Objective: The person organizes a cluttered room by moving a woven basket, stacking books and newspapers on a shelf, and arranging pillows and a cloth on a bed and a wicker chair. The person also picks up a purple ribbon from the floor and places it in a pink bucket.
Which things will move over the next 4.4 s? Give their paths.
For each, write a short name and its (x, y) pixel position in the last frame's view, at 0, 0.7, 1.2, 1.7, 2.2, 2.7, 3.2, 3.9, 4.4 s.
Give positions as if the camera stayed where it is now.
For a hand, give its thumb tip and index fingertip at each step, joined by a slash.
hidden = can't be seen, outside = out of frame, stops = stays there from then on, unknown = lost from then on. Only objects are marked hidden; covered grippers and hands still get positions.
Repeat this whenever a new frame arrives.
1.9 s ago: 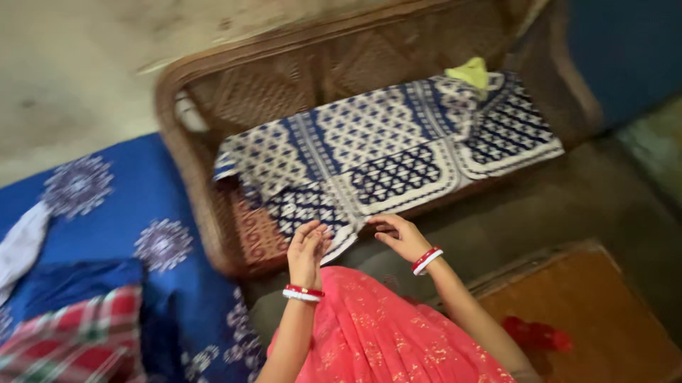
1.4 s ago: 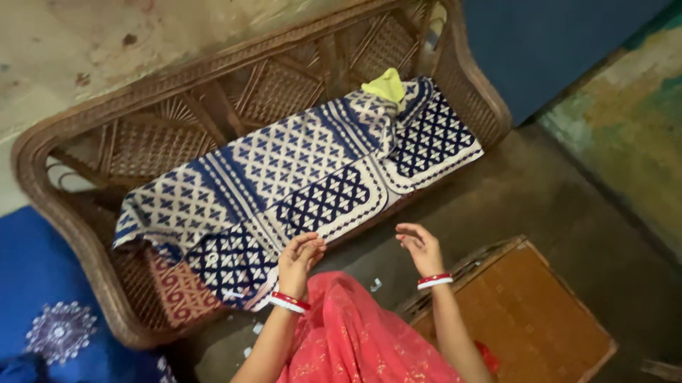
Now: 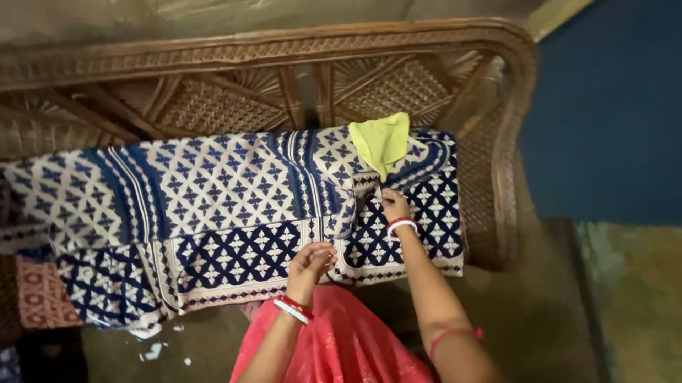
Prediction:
small yellow cloth: (380, 141) (373, 191) (75, 370) outside outside outside stops
left hand: (323, 253)/(328, 247) (305, 261)/(309, 253) (160, 364)/(129, 347) outside outside outside outside outside/(2, 382) (214, 344)/(230, 348)
right hand: (381, 197)/(379, 187) (356, 232)/(361, 213) (163, 372)/(137, 363) outside outside outside outside (166, 358)/(170, 338) (352, 354)/(356, 337)

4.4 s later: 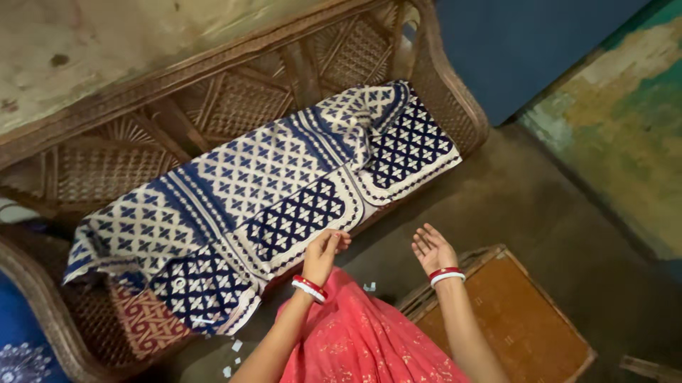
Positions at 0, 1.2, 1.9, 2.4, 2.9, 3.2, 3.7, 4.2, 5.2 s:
cream and navy patterned backrest cover: (254, 173) (258, 191) (262, 165) (253, 175) (254, 204) (246, 197) (286, 186) (320, 141) (360, 216)
left hand: (336, 234)/(346, 238) (392, 157)/(378, 150) (413, 169)/(413, 146) (300, 190)/(302, 174) (383, 171)/(384, 165) (374, 159)/(370, 152) (297, 227)/(295, 208) (157, 129)/(141, 113) (357, 204)/(357, 172)
right hand: (429, 236)/(427, 226) (431, 171)/(425, 168) (420, 159)/(415, 154) (504, 104)/(501, 111) (386, 183)/(366, 154) (392, 175)/(376, 165) (440, 120)/(423, 111) (445, 28)/(437, 24) (375, 186)/(349, 177)

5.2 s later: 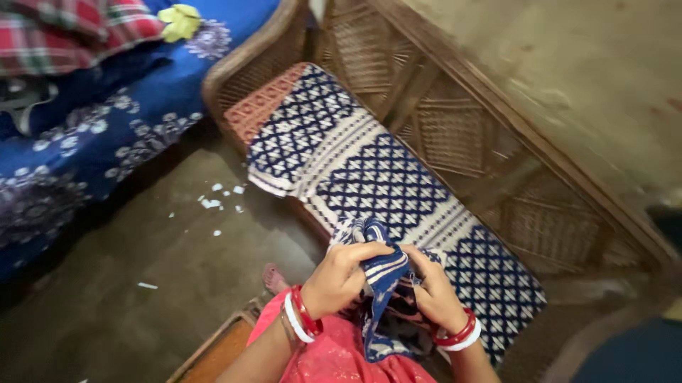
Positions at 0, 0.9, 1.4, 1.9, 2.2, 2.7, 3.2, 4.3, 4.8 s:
cream and navy patterned backrest cover: (382, 282) (177, 258) (162, 193) (106, 62) stops
small white tape roll: (239, 148) (239, 148) (239, 148) (239, 148) (239, 148) (239, 148) (270, 144) outside outside
left hand: (358, 267)/(393, 249) (99, 301)/(63, 285) (65, 168)/(24, 134) (33, 73)/(1, 45) (114, 70)/(117, 60) (216, 105)/(223, 101) (238, 141)/(241, 138) outside outside
right hand: (405, 280)/(399, 246) (88, 292)/(69, 255) (70, 168)/(66, 141) (87, 16)/(92, 1) (217, 89)/(219, 84) (303, 152)/(304, 142) (270, 175)/(272, 166) outside outside

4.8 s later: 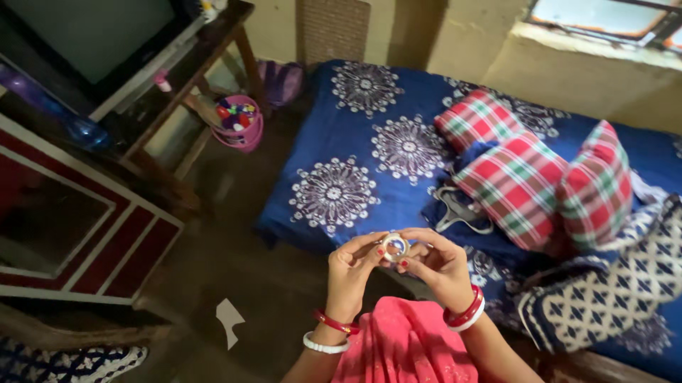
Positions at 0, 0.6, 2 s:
small white tape roll: (394, 247) (344, 184) (319, 82)
left hand: (382, 246)/(386, 235) (307, 130)/(304, 124) outside
right hand: (403, 262)/(402, 236) (329, 147)/(324, 131) (246, 7)/outside

